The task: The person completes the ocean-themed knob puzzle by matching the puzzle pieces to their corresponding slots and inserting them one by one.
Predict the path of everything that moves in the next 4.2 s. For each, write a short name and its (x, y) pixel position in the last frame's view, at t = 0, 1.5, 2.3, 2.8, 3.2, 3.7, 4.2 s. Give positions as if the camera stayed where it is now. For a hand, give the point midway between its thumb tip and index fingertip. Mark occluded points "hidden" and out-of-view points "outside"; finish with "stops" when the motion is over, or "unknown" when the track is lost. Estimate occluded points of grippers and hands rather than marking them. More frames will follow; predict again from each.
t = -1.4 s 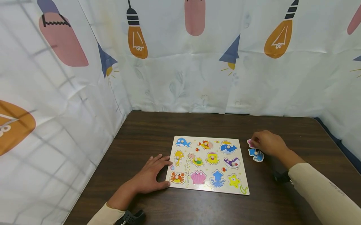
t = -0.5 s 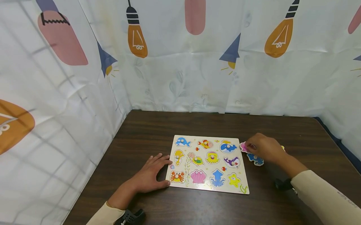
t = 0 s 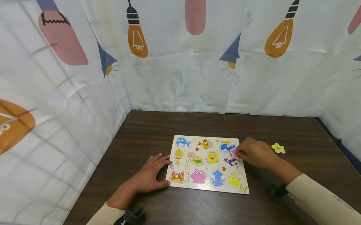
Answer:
pink seashell puzzle piece: (236, 154) (214, 164) (205, 171) (201, 175) (198, 176) stops
right hand: (234, 157) (209, 169) (199, 175) (195, 178) (192, 180) (190, 180) (193, 179)

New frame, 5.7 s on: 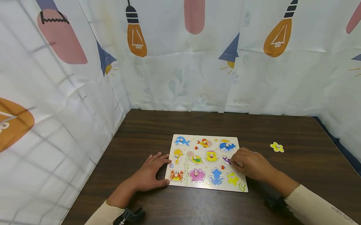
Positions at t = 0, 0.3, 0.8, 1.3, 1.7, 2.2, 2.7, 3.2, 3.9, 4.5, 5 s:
blue squid puzzle piece: (254, 157) (254, 157) (254, 157) (253, 157) (252, 161) (251, 161) (247, 161) (240, 164) (232, 169) (228, 171) (223, 174)
right hand: (228, 167) (235, 164) (245, 161) (250, 160) (249, 163) (249, 164) (244, 164) (238, 168) (229, 172) (223, 174) (219, 176)

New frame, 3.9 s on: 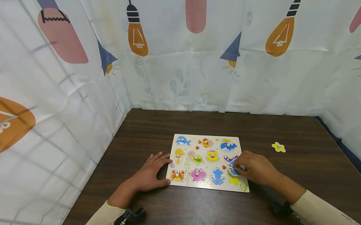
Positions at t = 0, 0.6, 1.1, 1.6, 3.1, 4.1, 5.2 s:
blue squid puzzle piece: (234, 169) (229, 171) (224, 174) (219, 176) stops
right hand: (230, 172) (225, 174) (220, 176) (215, 178) (218, 178) (245, 166) (266, 155)

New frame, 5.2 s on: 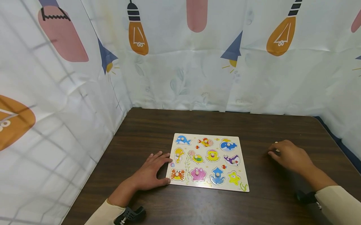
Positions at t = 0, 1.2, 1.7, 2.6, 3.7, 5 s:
yellow starfish puzzle piece: (278, 148) (275, 149) (266, 152) (257, 160) (252, 165) (236, 177)
right hand: (266, 155) (271, 151) (263, 154) (256, 163) (250, 169) (233, 182)

